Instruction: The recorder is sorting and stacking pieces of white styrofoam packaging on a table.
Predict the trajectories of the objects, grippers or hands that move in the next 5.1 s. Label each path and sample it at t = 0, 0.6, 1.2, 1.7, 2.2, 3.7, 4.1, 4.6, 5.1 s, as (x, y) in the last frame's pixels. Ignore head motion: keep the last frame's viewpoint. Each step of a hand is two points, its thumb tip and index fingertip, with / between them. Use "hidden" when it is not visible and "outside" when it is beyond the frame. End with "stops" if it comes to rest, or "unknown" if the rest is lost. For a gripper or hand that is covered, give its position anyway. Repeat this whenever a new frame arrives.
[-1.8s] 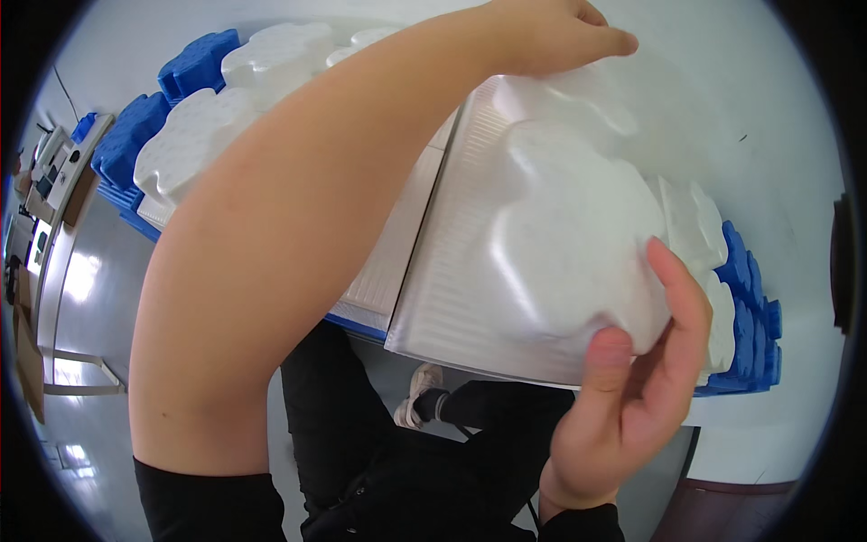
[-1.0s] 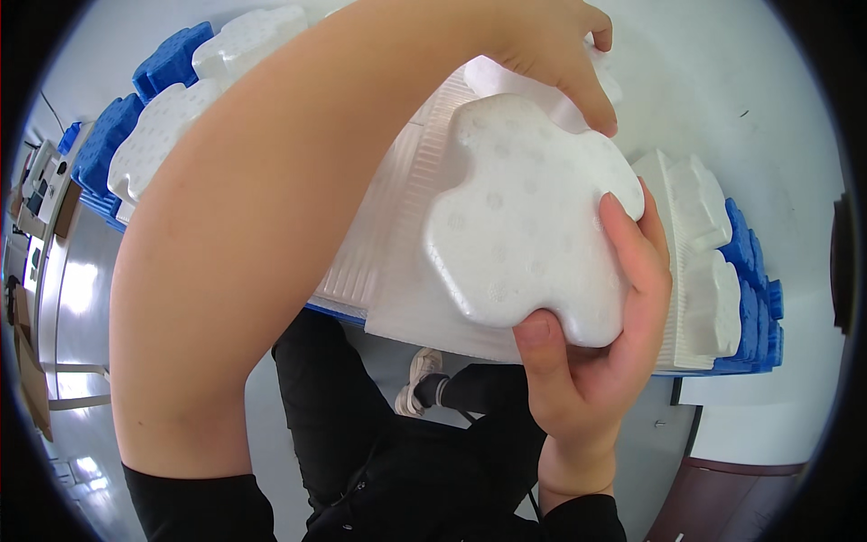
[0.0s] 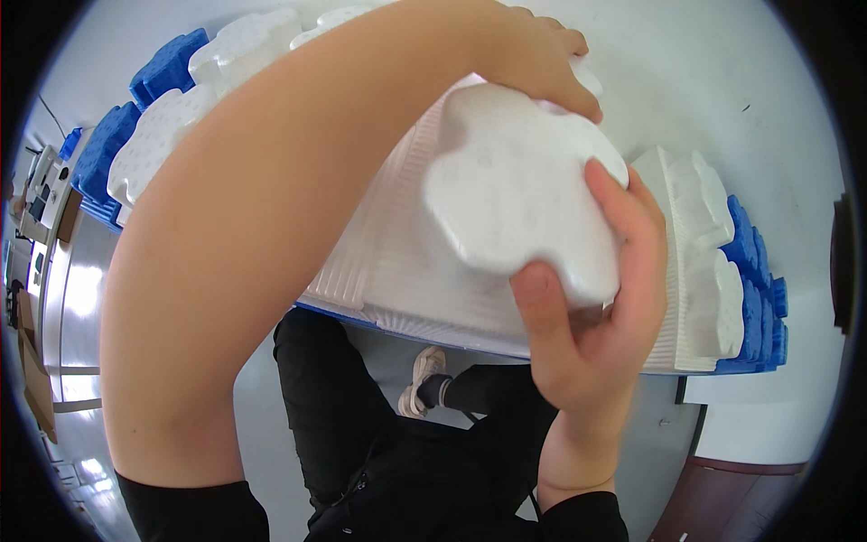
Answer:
white styrofoam block with two flower-shaped knobs: (501, 169) (514, 175) (516, 181) (526, 187) (628, 201) (629, 218) (625, 216) (621, 219) (632, 263)
left hand: (589, 123)/(560, 59) (528, 119)/(567, 52) (546, 134)/(576, 62) (560, 133)/(580, 49) outside (608, 25)/(560, 24) (589, 32)/(545, 32) (594, 42)/(552, 39) (697, 251)/(676, 167)
right hand: (519, 267)/(588, 170) (526, 291)/(621, 196) (547, 315)/(635, 233) (540, 312)/(645, 242) (791, 308)/(790, 240) (666, 180)/(670, 131) (656, 181)/(662, 133) (646, 203)/(660, 144) (659, 142)/(644, 91)

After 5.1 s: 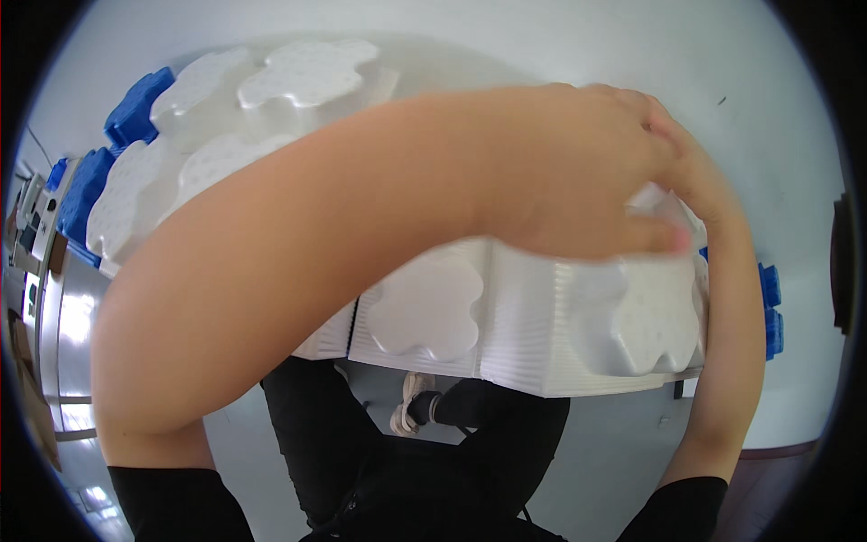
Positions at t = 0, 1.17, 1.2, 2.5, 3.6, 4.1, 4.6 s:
white styrofoam block with two flower-shaped knobs: (603, 278) (619, 264) (606, 250) (451, 219) (476, 219) (473, 217) (465, 232)
left hand: (660, 271)/(639, 179) (780, 234)/(740, 168) (758, 215)/(711, 145) (439, 159)/(507, 54) (472, 144)/(512, 70) (488, 144)/(521, 55) (486, 158)/(514, 72)
right hand: (624, 152)/(607, 98) (667, 126)/(665, 89) (662, 121)/(662, 89) (531, 190)/(534, 94) (507, 393)/(495, 205) (527, 383)/(498, 215) (517, 396)/(497, 221)

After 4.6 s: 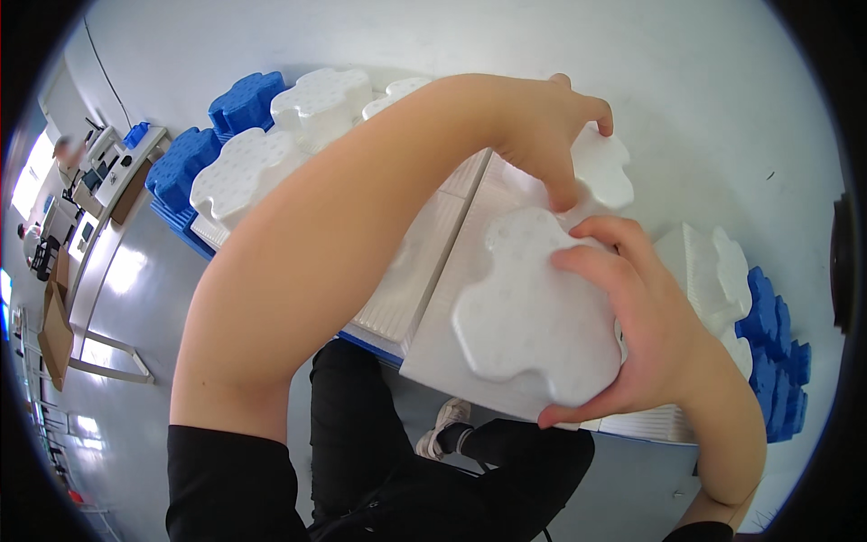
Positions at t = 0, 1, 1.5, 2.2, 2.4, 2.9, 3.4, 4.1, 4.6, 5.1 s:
white styrofoam block with two flower-shaped knobs: (535, 264) (546, 246) (615, 255) (658, 291) (655, 292) (662, 298) (657, 297) (659, 298) (661, 300) (659, 309)
left hand: (559, 207)/(589, 134) (572, 196)/(594, 141) (615, 127)/(618, 88) (631, 237)/(668, 154) (615, 274)/(644, 155) (628, 297)/(662, 167) (596, 287)/(649, 158) (620, 300)/(656, 176) (620, 293)/(662, 181) (621, 307)/(660, 189)
right hand: (553, 409)/(563, 255) (574, 403)/(613, 238) unknown

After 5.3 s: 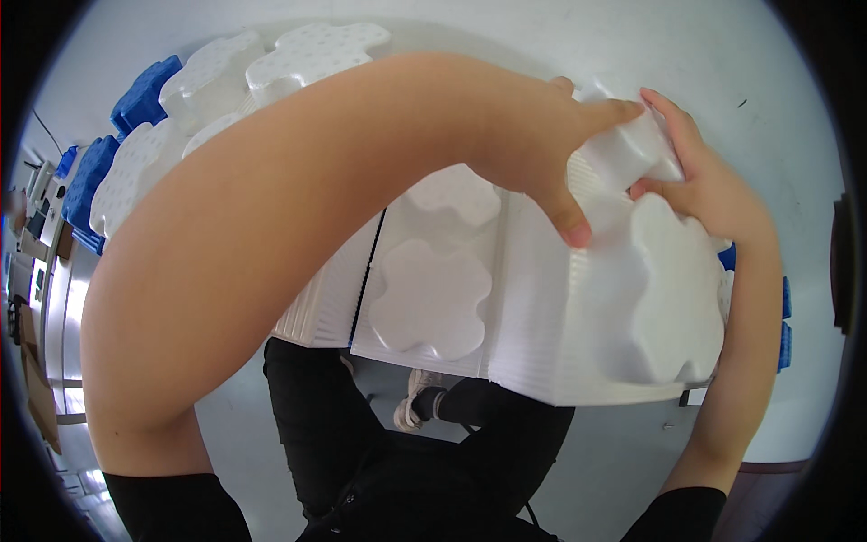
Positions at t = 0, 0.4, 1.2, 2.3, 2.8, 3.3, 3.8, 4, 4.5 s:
white styrofoam block with two flower-shaped knobs: (616, 251) (613, 248) (624, 248) (448, 200) (439, 187) (434, 200) (434, 209) (435, 187) (456, 199)
left hand: (557, 239)/(605, 109) (560, 239)/(596, 108) (575, 337)/(669, 269) (513, 130)/(542, 46) (501, 134)/(524, 43) (490, 139)/(533, 51) (503, 150)/(534, 55) (510, 137)/(529, 49) (434, 140)/(492, 45)
right hand: (644, 174)/(647, 87) (635, 181)/(640, 95) (634, 192)/(637, 101) (555, 169)/(558, 63) (574, 169)/(575, 114) (572, 179)/(573, 168) (570, 182)/(574, 177) (575, 186)/(578, 181) (485, 386)/(500, 192)

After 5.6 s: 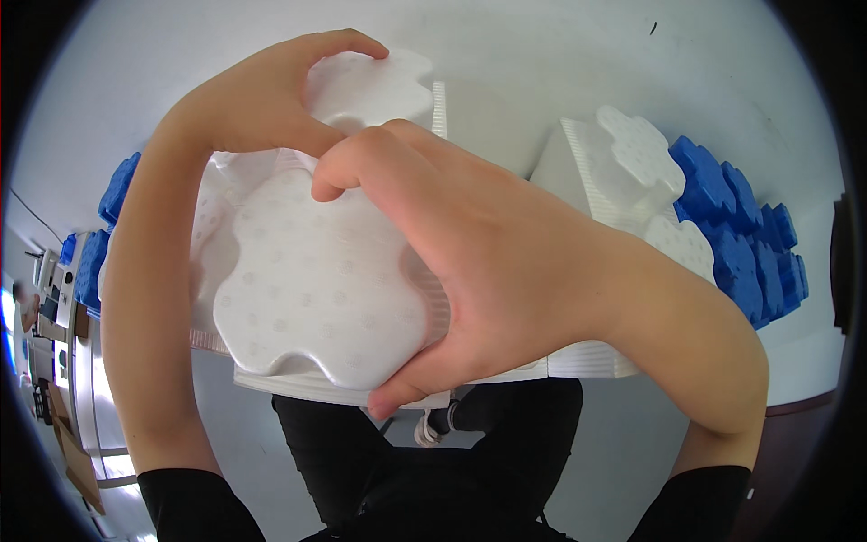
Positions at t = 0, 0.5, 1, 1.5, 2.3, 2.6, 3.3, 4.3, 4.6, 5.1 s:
white styrofoam block with two flower-shaped knobs: (341, 217) (480, 204) (539, 213) (538, 213) (543, 230) (540, 224) (530, 237) (411, 218) (402, 201) (355, 200)
left hand: (332, 139)/(371, 67) (444, 115)/(432, 21) (505, 131)/(434, 57) (455, 202)/(461, 65) (465, 219)/(479, 82) (454, 215)/(466, 90) (472, 366)/(546, 222) outside/(431, 53) (417, 145)/(420, 54) (365, 176)/(380, 58)
right hand: (388, 374)/(343, 201) (583, 43)/(522, 74) (512, 137)/(514, 51) (532, 130)/(515, 62) (561, 163)/(539, 73) (547, 162)/(527, 76) (553, 183)/(527, 82) (430, 104)/(489, 57) (425, 92)/(483, 66) (444, 165)/(439, 70)

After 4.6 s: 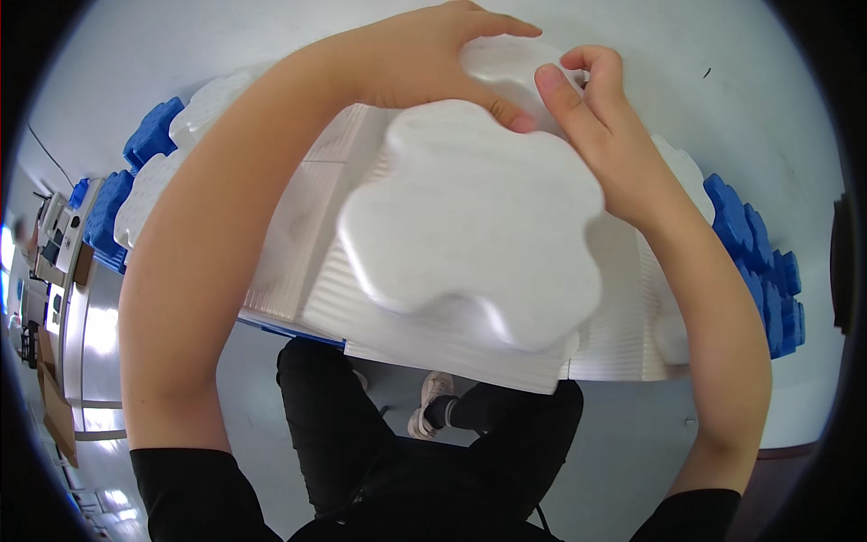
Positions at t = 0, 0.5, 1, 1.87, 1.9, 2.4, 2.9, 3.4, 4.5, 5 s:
white styrofoam block with two flower-shaped knobs: (474, 183) (431, 172) (419, 188) (413, 201) (411, 201) (418, 190) (492, 219) (596, 221) stops
left hand: (506, 129)/(507, 46) (462, 146)/(476, 40) (414, 129)/(472, 28) (385, 135)/(452, 46) (389, 135)/(454, 46) (445, 159)/(472, 38) (527, 49)/outside (598, 134)/(523, 57) (533, 192)/(549, 82) (520, 190)/(541, 90)
right hand: (529, 80)/(567, 70) (522, 155)/(527, 64) (498, 188)/(499, 84) (469, 318)/(430, 161) (457, 341)/(426, 185) (459, 333)/(432, 158) (576, 227)/outside (593, 116)/(591, 59) (617, 166)/(591, 72) (613, 169)/(585, 80)

